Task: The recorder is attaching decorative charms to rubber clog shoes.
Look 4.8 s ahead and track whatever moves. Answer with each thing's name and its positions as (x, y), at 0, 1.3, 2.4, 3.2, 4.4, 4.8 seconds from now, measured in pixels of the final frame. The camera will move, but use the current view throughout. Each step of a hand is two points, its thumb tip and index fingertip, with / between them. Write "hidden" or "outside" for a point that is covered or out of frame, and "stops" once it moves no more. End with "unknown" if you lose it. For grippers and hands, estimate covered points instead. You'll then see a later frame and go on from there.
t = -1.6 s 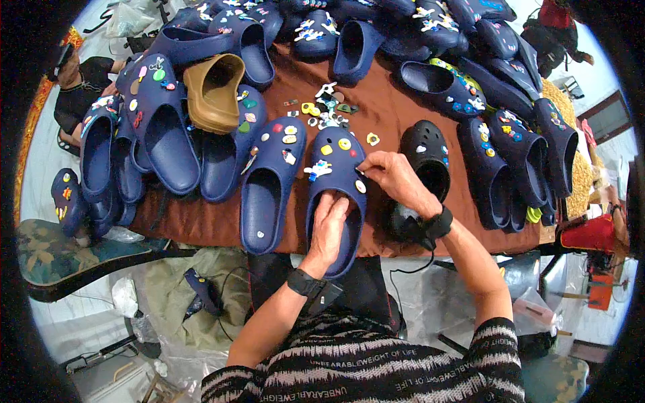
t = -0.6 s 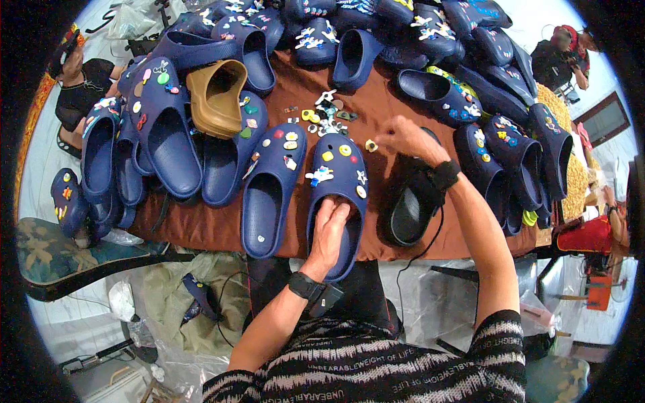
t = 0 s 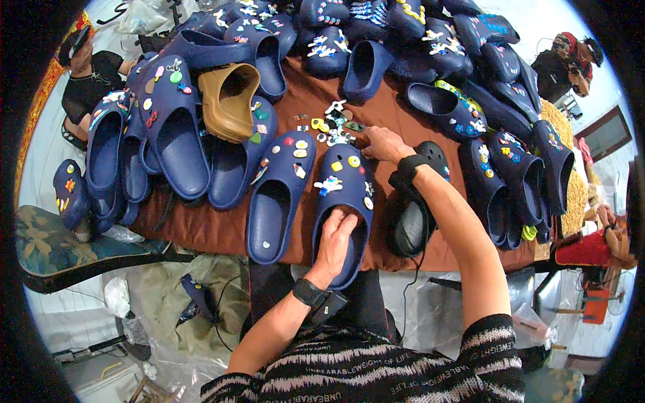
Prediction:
navy clog with charms: (344, 210) (344, 211) (343, 207) (343, 202) (309, 152) (116, 38)
white star charm: (369, 187) (369, 187) (369, 187) hidden (355, 133) (143, 1)
small round pale charm: hidden (352, 144) (338, 153) hidden (334, 78) outside
left hand: (352, 216)/(359, 207) (354, 215)/(360, 210) (355, 216)/(360, 209) (374, 255)/(364, 230) (342, 228)/(325, 225) (139, 56)/(128, 63)
right hand: (364, 152)/(367, 140) (351, 141)/(355, 147) (339, 158)/(355, 155) (363, 183)/(368, 179) (425, 228)/(440, 211) (424, 230)/(440, 213)

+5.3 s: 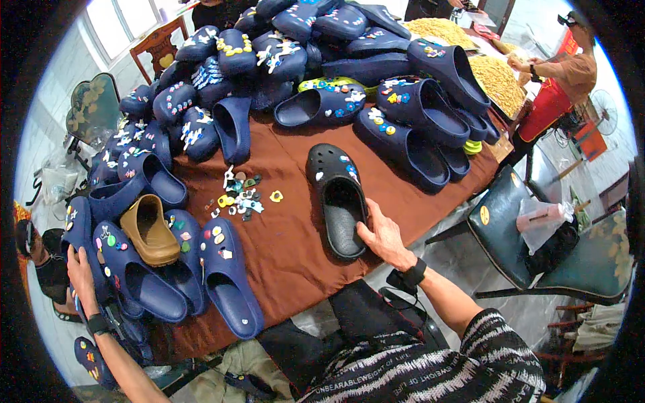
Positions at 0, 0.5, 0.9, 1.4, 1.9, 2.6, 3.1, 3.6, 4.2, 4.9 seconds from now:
navy clog with charms: (81, 240) (93, 282) stops
black clog: (338, 199) (329, 189) (325, 193) (308, 231) (304, 229) (304, 228) (302, 226) (303, 232) (285, 259) (270, 254)
left hand: (78, 247)/(70, 242) (103, 295)/(86, 281) (281, 321)/(275, 305) (292, 294)/(280, 276) (343, 274)/(310, 246) (357, 273)/(333, 257) (360, 272)/(340, 256) (350, 281)/(335, 264) (328, 315)/(312, 301) (323, 304)/(299, 289)
right hand: (359, 224)/(366, 198) (354, 205)/(359, 184) (350, 207)/(356, 185) (336, 259)/(344, 219) (446, 344)/(422, 349) (228, 202)/(220, 200) (234, 208)/(223, 209) (245, 185)/(232, 186) (279, 176)/(273, 177) (244, 179)/(243, 171)

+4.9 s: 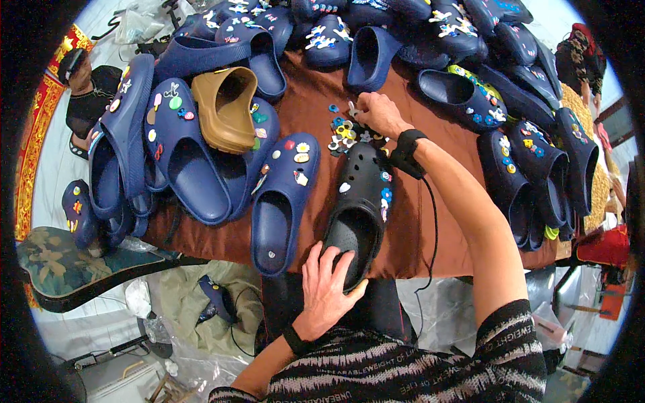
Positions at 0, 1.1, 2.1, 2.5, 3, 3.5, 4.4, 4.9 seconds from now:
large white cartoon charm: (354, 109) (358, 155) (363, 157) (366, 145) (360, 153) (356, 155) (365, 154) (365, 154)
left hand: (361, 282)/(351, 255) (370, 241)/(372, 223) (371, 244)/(375, 225) (371, 242)/(373, 227) (373, 241)/(375, 229) (372, 242)/(374, 228) stops
right hand: (358, 115)/(361, 106) (370, 161)/(369, 155) (370, 160)/(372, 156) (372, 146)/(372, 141) (369, 159)/(371, 154) (373, 162)/(370, 161) (386, 149)/(389, 143) (366, 136)/(372, 132)

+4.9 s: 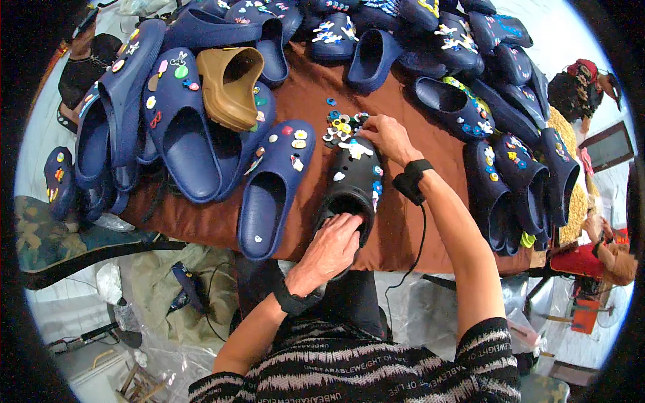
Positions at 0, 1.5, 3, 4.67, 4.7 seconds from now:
small white and blue charm: (360, 131) (339, 166) (334, 166) (342, 168) (342, 168)
right hand: (360, 132)/(365, 129) (344, 166)/(356, 166) (342, 166)/(340, 159) (384, 151)/(388, 148) (383, 153)/(387, 148)

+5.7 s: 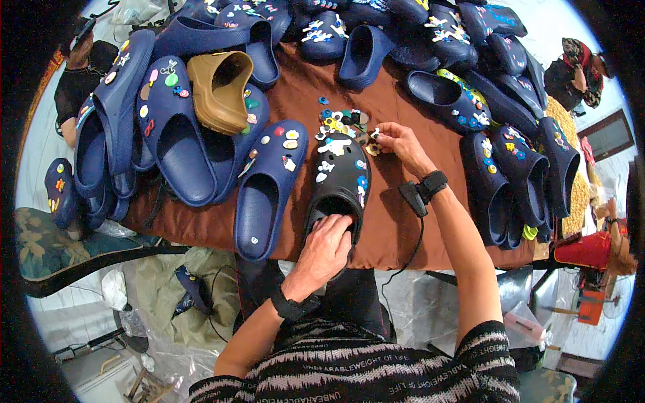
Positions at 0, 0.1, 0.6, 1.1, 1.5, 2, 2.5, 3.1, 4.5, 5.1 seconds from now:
round white-rimmed charm: (375, 135) (375, 138) (354, 148) (350, 151) (349, 148) (350, 146) (347, 145) (347, 141) (348, 148) (347, 148)
right hand: (378, 136)/(377, 134) (377, 138)/(376, 135) (359, 153)/(361, 146) (360, 165)/(358, 154) (353, 152)/(357, 148) (362, 154)/(354, 149) (357, 156)/(350, 149) (349, 144)/(349, 138) (354, 159)/(351, 151) (350, 156)/(351, 147)

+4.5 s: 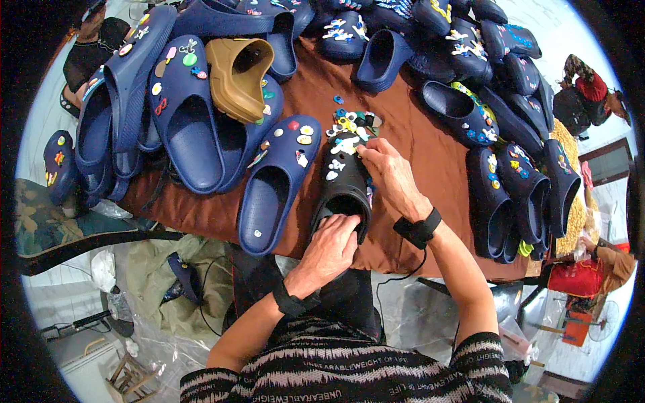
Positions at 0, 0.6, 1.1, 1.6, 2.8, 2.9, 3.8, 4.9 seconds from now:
round white-rimmed charm: (359, 150) (357, 150) (358, 150) (358, 152) (370, 165) stops
left hand: (353, 233)/(355, 221) (353, 233)/(355, 221) (352, 233)/(355, 221) (352, 233)/(357, 222) (347, 233)/(350, 219) (347, 234)/(349, 219) (344, 233)/(348, 221) (345, 212)/(345, 199)
right hand: (363, 161)/(362, 153) (359, 157)/(361, 149) (366, 165)/(361, 154) (360, 170)/(357, 154) (400, 165)/(396, 162) (392, 167)/(390, 163) (365, 203)/(363, 195) (363, 203)/(359, 188)

